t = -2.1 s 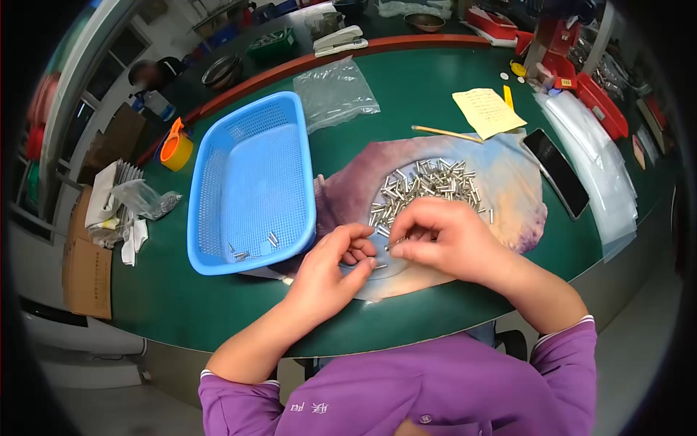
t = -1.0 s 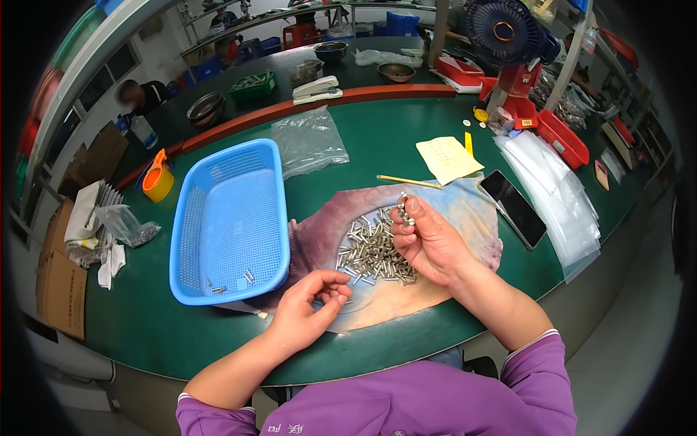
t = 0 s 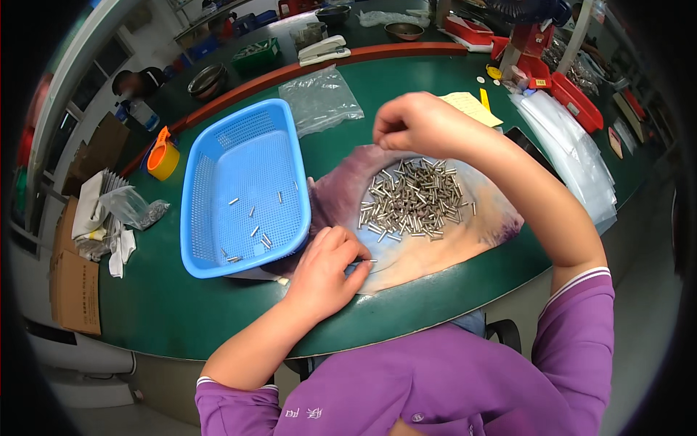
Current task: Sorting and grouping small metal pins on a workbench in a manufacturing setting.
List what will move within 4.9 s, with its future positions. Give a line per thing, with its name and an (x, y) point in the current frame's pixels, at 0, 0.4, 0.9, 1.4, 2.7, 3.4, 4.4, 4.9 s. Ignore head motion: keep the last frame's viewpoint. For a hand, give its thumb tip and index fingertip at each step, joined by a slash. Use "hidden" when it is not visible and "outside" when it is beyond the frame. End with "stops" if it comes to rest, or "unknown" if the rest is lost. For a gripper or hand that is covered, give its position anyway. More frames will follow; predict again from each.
left hand: (365, 264)/(362, 257) (357, 259)/(354, 253) (353, 261)/(349, 255) (352, 264)/(345, 258) (367, 259)/(364, 238) (362, 256)/(359, 244) (369, 265)/(358, 256) (353, 256)/(353, 246)
right hand: (387, 147)/(384, 138) (438, 165)/(437, 157) (417, 163)/(412, 151) (418, 159)/(409, 154) (405, 243)/(402, 234) (403, 251)/(408, 240) (399, 256)/(388, 239) (389, 245)/(387, 237)

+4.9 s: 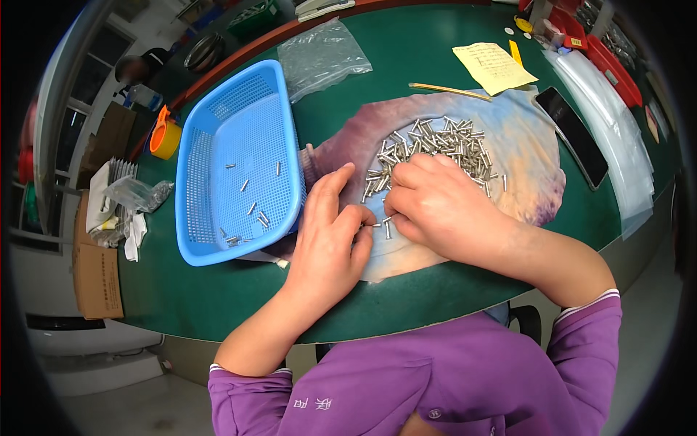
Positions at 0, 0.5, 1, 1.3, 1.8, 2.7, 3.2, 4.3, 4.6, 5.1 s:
left hand: (362, 231)/(361, 221) (354, 234)/(347, 220) (354, 238)/(355, 224) (349, 242)/(344, 231) (342, 237)/(350, 231) (357, 247)/(350, 232) (357, 248)/(349, 236) (341, 260)/(343, 229) (349, 271)/(355, 239) (374, 283)/(386, 245)
right hand: (402, 220)/(399, 211) (408, 229)/(402, 219) (395, 237)/(388, 230) (400, 231)/(385, 225) (388, 218)/(369, 210) (406, 236)/(399, 222) (370, 212)/(347, 199) (520, 124)/(491, 105) (516, 128)/(485, 109) (514, 133)/(486, 111)

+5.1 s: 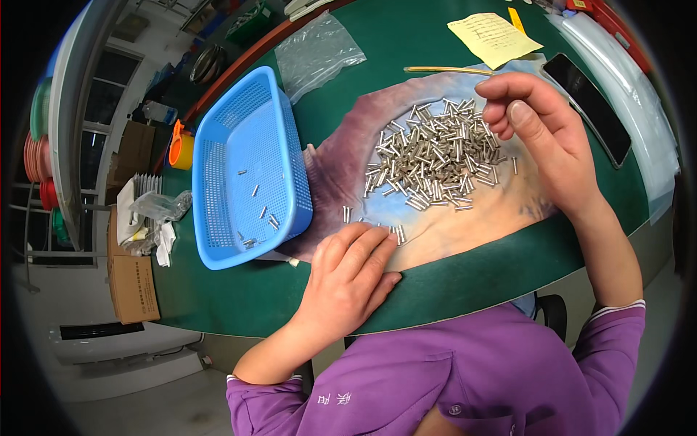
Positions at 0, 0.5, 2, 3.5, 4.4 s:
left hand: (387, 275)/(395, 238) (389, 289)/(394, 248) (376, 238)/(376, 185) (381, 235)/(362, 199) (380, 236)/(366, 194)
right hand: (514, 109)/(481, 88) (509, 113)/(478, 94) (397, 232)/(387, 214) (392, 235)/(391, 217) (391, 232)/(385, 207)

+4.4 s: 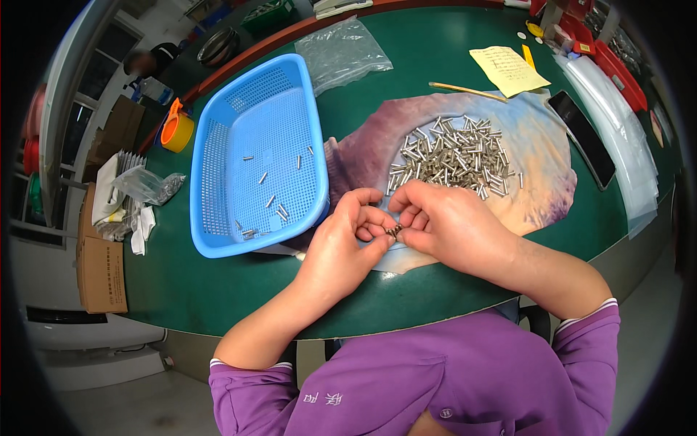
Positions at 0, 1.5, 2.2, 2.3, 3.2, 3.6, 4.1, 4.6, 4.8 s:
bunch of small metal pins: (393, 231) (472, 127) (409, 129) (332, 149) hidden hidden hidden hidden hidden
left hand: (386, 239)/(376, 196) (383, 236)/(378, 185) (383, 235)/(381, 184) (384, 235)/(381, 185) (382, 245)/(390, 219) (394, 228)/(388, 217) (386, 234)/(379, 224) (371, 249)/(361, 233) (374, 236)/(364, 225)
right hand: (402, 234)/(397, 210) (478, 106)/(463, 123) (406, 115)/(400, 122) (332, 137)/(330, 138) (451, 219)/(448, 211) (431, 222)/(436, 213) (425, 237)/(427, 231) (420, 229)/(401, 223) (426, 230)/(416, 225)

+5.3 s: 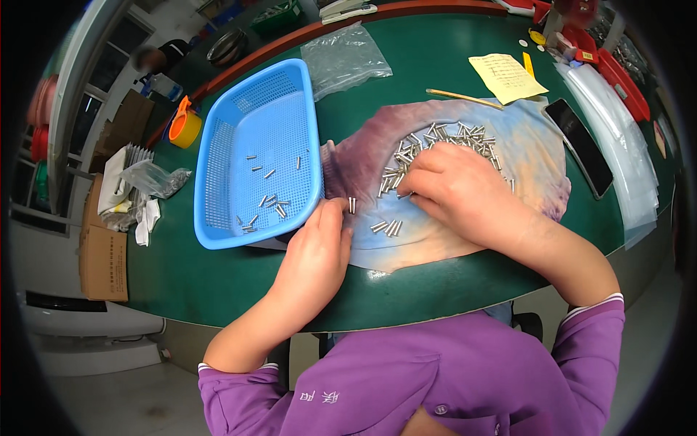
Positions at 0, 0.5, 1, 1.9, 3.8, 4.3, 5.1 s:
left hand: (349, 231)/(348, 206) (348, 218)/(354, 198) (348, 224)/(365, 213) (368, 241)/(367, 188) (379, 282)/(389, 247) (365, 275)/(371, 240) (383, 286)/(392, 245)
right hand: (418, 201)/(409, 190) (385, 190)/(383, 185) (410, 236)/(410, 229) (407, 232)/(370, 215) (444, 280)/(416, 273) stops

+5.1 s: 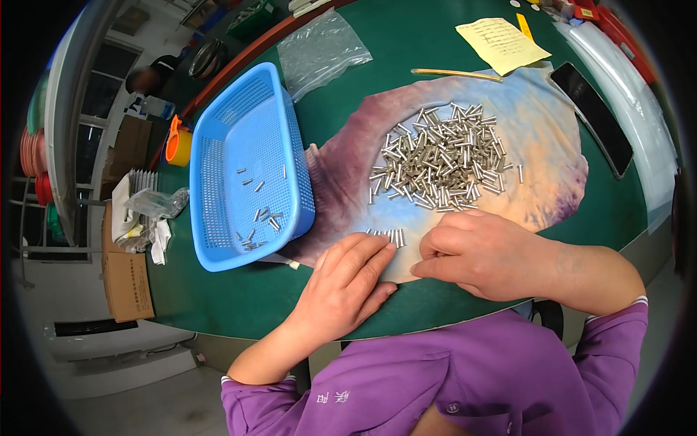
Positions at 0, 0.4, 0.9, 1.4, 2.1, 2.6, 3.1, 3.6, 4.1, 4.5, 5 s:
bunch of small metal pins: (389, 237) (405, 230) (397, 233) (403, 230) (403, 235) (403, 239) (403, 236) (407, 234) stops
left hand: (388, 288)/(391, 247) (409, 291)/(419, 244) (375, 253)/(383, 207) (393, 246)/(398, 201) (400, 249)/(394, 231) (403, 251)/(391, 202) (400, 247)/(388, 187) (403, 245)/(388, 184) (401, 239)/(387, 189) (397, 233)/(389, 194) (398, 233)/(390, 196)
right hand: (446, 278)/(423, 271) (454, 248)/(438, 241) (428, 241)/(416, 218) (423, 240)/(429, 222) (416, 244)/(418, 225) (413, 247)/(411, 228) (410, 242)/(408, 212) (414, 241)/(410, 208) (410, 238)/(404, 198) (401, 242)/(400, 194) (401, 240)/(395, 192)

